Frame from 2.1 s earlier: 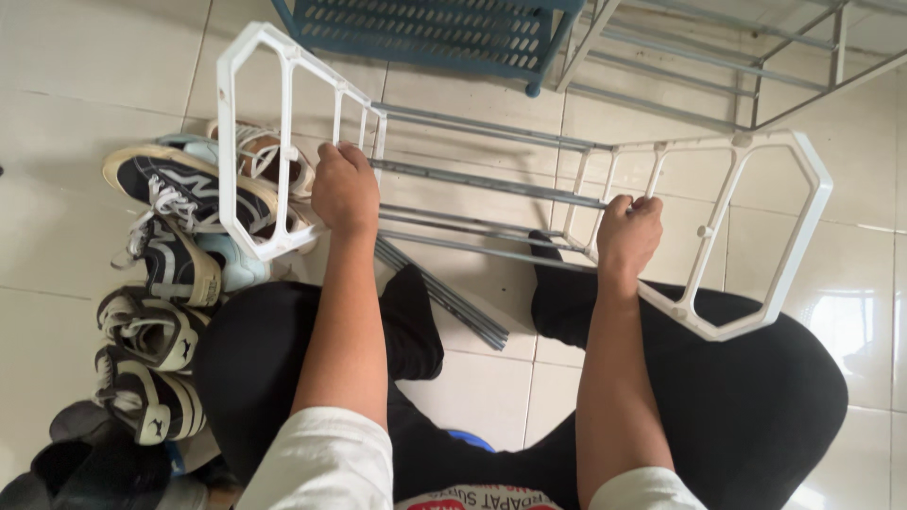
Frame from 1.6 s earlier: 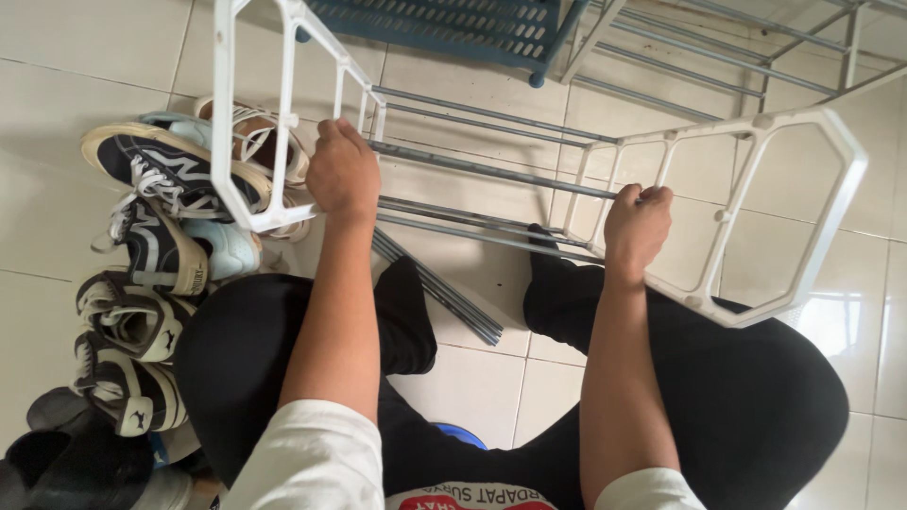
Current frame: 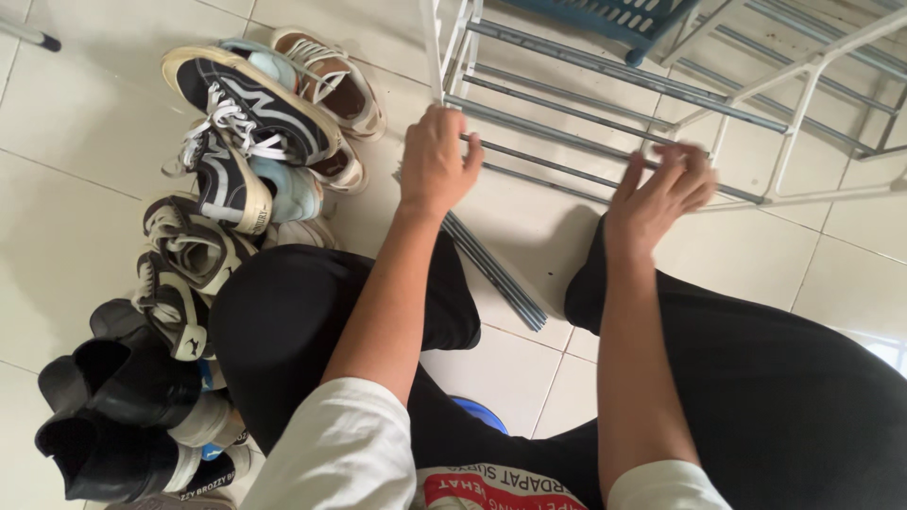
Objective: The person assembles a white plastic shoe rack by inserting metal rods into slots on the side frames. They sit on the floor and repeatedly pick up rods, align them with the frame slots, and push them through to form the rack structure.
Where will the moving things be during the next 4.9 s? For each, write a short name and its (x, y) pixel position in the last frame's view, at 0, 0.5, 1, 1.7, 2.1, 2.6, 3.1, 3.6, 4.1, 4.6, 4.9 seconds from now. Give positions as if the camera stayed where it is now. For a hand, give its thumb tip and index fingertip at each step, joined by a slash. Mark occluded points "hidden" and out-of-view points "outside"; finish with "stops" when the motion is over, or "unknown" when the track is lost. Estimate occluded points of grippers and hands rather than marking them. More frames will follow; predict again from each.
white plastic shoe rack: (616, 106) (650, 98) (650, 98) (650, 98) (650, 98) (650, 98) (609, 161) (612, 167) (599, 159) (593, 187) (601, 201)
grey metal rod: hidden hidden (480, 251) (678, 227) (868, 216) (733, 197) (666, 228) (682, 229) (724, 265) (738, 225) (755, 83)
left hand: (473, 137)/(460, 127) (416, 196)/(401, 181) (421, 198)/(406, 181) (444, 176)/(438, 178) (479, 199)/(455, 182) (580, 188)/(555, 146) (538, 109)/(509, 66) (497, 98)/(465, 55) (464, 96)/(450, 27) (466, 97)/(465, 13) (526, 97)/(493, 20)
right hand: (632, 157)/(643, 151) (495, 256)/(508, 243) (496, 254)/(499, 243) (655, 229)/(654, 219) (860, 225)/(851, 221) (709, 204)/(732, 199) (663, 232)/(678, 238) (671, 230)/(689, 231) (694, 266)/(689, 229) (719, 217)/(729, 197) (734, 66)/(738, 63)

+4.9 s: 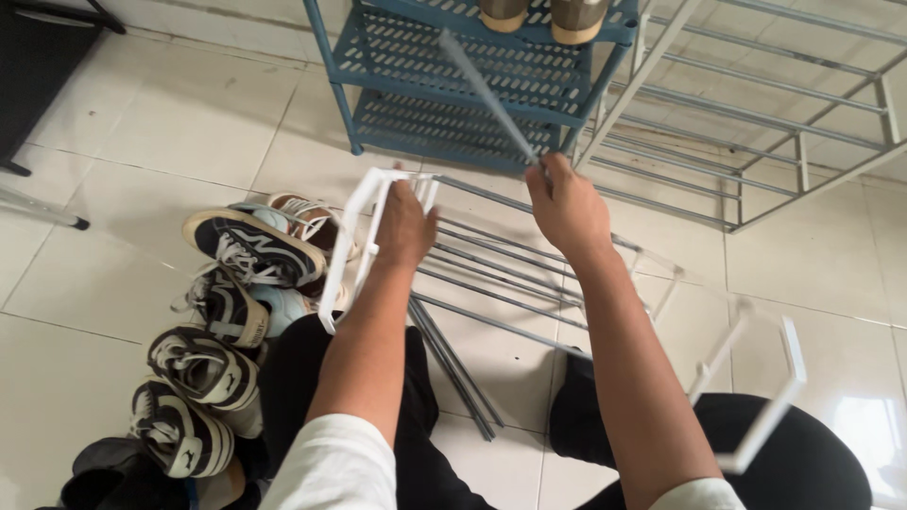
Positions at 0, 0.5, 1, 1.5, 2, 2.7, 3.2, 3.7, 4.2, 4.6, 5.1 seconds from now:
white plastic shoe rack: (517, 283) (522, 290) (514, 284) (512, 290) (512, 293) (513, 281) (529, 294) (525, 294) (534, 310) stops
grey metal rod: (553, 184) (556, 236) (563, 259) (562, 256) (555, 242) (558, 243) (564, 250) (566, 249) (566, 269) stops
left hand: (430, 207)/(397, 163) (456, 174)/(458, 149) (437, 166)/(435, 147) (434, 169)/(432, 152) (418, 174)/(423, 160) (434, 181)/(438, 143) (444, 177)/(442, 159) (443, 165)/(447, 152) (450, 192)/(451, 197) (450, 198)/(453, 190) (450, 199)/(452, 192)
right hand: (534, 176)/(543, 175) (553, 235)/(548, 220) (556, 254)/(550, 241) (536, 245)/(541, 235) (523, 227)/(526, 226) (492, 180)/(495, 210) (473, 162)/(475, 189) (470, 176)/(481, 183) (472, 194)/(488, 208) (474, 187)/(486, 218) (472, 191)/(479, 204)

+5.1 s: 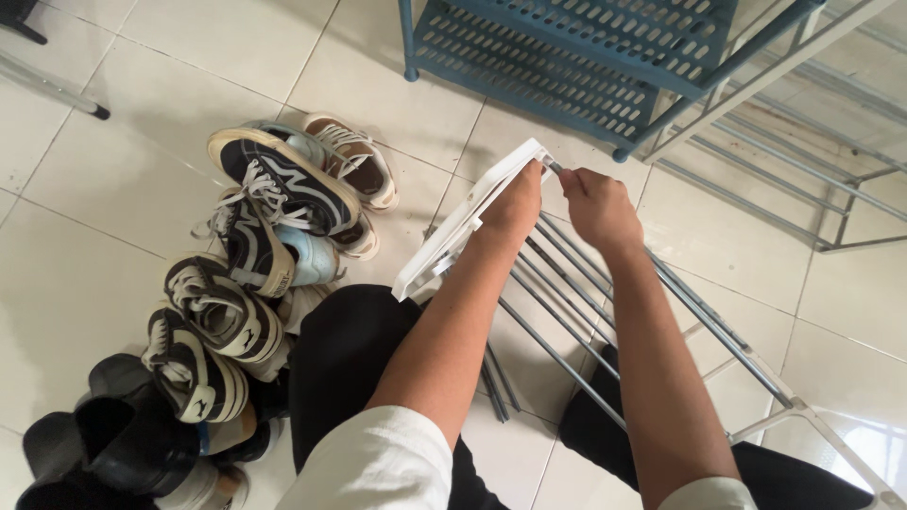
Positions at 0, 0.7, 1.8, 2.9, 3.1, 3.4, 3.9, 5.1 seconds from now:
white plastic shoe rack: (588, 297) (583, 295) (600, 300) (602, 293) (604, 293) (604, 292) (616, 295) (557, 280)
grey metal rod: (669, 283) (665, 278) (661, 284) (657, 282) (656, 275) (673, 261) (647, 236) (571, 219)
left hand: (531, 174)/(533, 163) (535, 168)/(530, 167) (538, 166)/(530, 169) (528, 163)/(534, 153) (531, 163)/(526, 152) (548, 168)/(530, 147) (537, 175)/(511, 136) (703, 282)/(726, 261)
right hand: (565, 172)/(568, 187) (560, 184)/(574, 184) (565, 185)/(572, 192) (566, 159)/(563, 180) (570, 169)/(573, 180) (638, 249)/(646, 227) (763, 340)/(782, 338) (727, 286)/(733, 275)

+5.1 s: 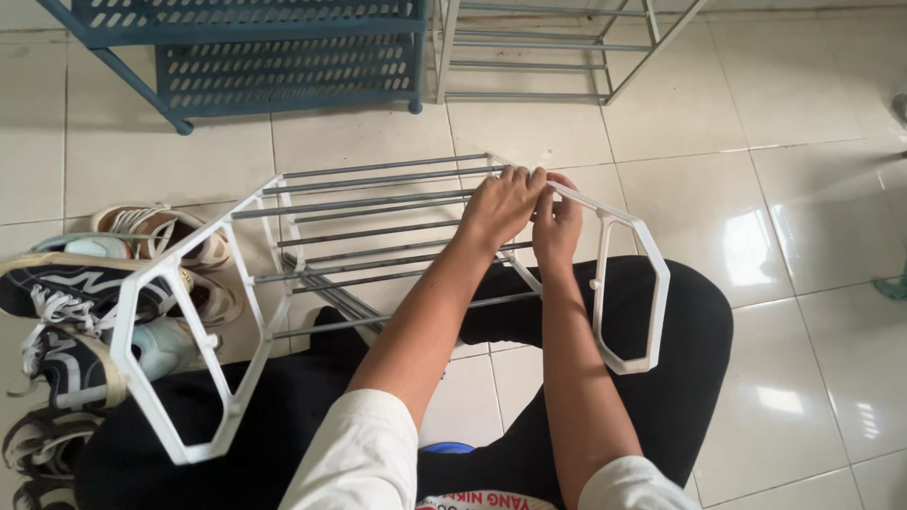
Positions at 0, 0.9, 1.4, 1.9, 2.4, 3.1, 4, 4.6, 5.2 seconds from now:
white plastic shoe rack: (411, 255) (409, 244) (404, 244) (413, 246) (427, 243) (424, 243) (421, 244) (430, 244) (429, 241)
grey metal rod: (390, 197) (397, 193) (397, 193) (408, 195) (402, 193) (399, 191) stops
left hand: (525, 196)/(532, 170) (546, 182)/(526, 182) (542, 183)/(524, 180) (454, 191)/(435, 183) (268, 209)/(224, 219) (268, 195)/(236, 206) (270, 198)/(240, 208) (308, 203)/(237, 211) (308, 198)/(238, 206)
right hand: (546, 190)/(548, 177) (548, 192)/(552, 167) (545, 189)/(548, 168) (531, 161)/(553, 167) (538, 154)/(556, 154) (545, 158)/(544, 158) (523, 161)/(557, 169) (543, 160)/(541, 186) (550, 158)/(547, 184)

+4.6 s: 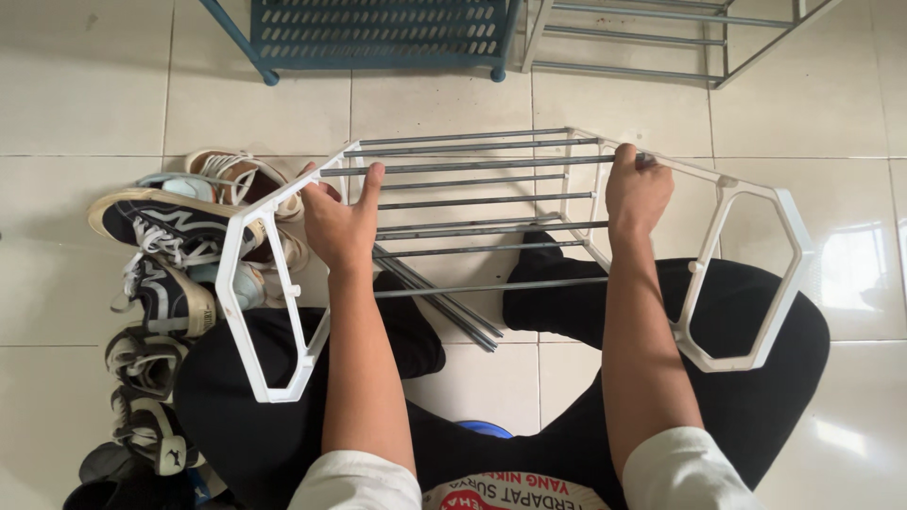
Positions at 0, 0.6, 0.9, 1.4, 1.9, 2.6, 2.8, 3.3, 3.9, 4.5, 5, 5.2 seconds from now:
white plastic shoe rack: (493, 227) (492, 223) (491, 220) (492, 213) (481, 181) (487, 144) (489, 147) (498, 126) (498, 126) (498, 126) (487, 115) (528, 109)
grey metal rod: (482, 164) (481, 167) (480, 165) (476, 157) (452, 120) (438, 89) (452, 84) (446, 73) (446, 73) (446, 73) (447, 77) (521, 76)
grey metal rod: hidden hidden hidden hidden hidden hidden hidden hidden (435, 305) (470, 274) (593, 189) (591, 174)
left hand: (383, 171)/(312, 172) (383, 165)/(313, 167) (382, 164)/(307, 167) (377, 158)/(311, 165) (388, 177)/(317, 144) (411, 223)/(401, 178) (393, 237)/(367, 198) (376, 300)/(347, 277) (369, 300)/(335, 274) (361, 275)/(325, 240) (304, 224)/(299, 203) (307, 166)/(292, 143)
right hand: (629, 150)/(621, 178) (636, 149)/(626, 176) (633, 154)/(626, 170) (638, 142)/(641, 136) (607, 107)/(634, 112) (474, 201)/(468, 188) (477, 183)/(473, 175) (419, 273)/(417, 263) (438, 306)/(446, 296) (439, 273)/(446, 266) (567, 195)/(564, 168) (569, 195)/(551, 155)

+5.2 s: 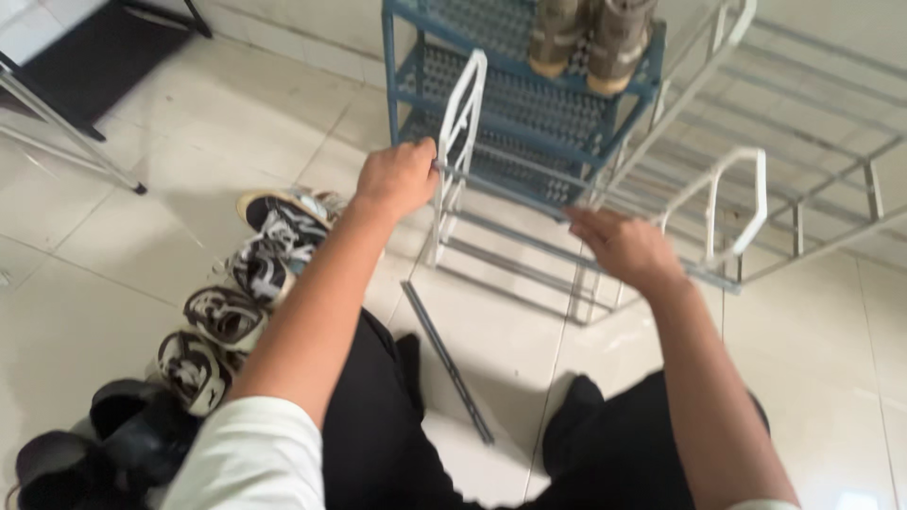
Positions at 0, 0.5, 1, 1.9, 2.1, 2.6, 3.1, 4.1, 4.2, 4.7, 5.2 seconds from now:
white plastic shoe rack: (560, 213) (559, 219) (568, 218) (577, 229) (571, 226) (567, 233) (568, 234) (577, 232) (582, 231) (574, 227) (573, 227)
grey metal rod: (588, 227) (596, 224) (591, 219) (593, 231) (584, 231) (568, 237) (575, 230) (591, 237) (592, 238) (586, 229) (587, 230)
left hand: (431, 171)/(428, 158) (451, 171)/(436, 168) (449, 170)/(437, 165) (464, 192)/(453, 178) (457, 185)/(447, 171) (450, 183)/(438, 170) (451, 182)/(440, 174) (462, 188)/(456, 186) (465, 188)/(457, 186) (459, 183)/(449, 182) (460, 186)/(446, 187)
right hand: (573, 232)/(569, 211) (568, 222)/(561, 211) (564, 212)/(562, 204) (530, 217)/(538, 210) (522, 217)/(531, 204) (508, 214)/(517, 215) (501, 202)/(514, 201) (492, 201)/(510, 204) (502, 196)/(512, 205) (481, 192)/(503, 198) (482, 188)/(498, 191)

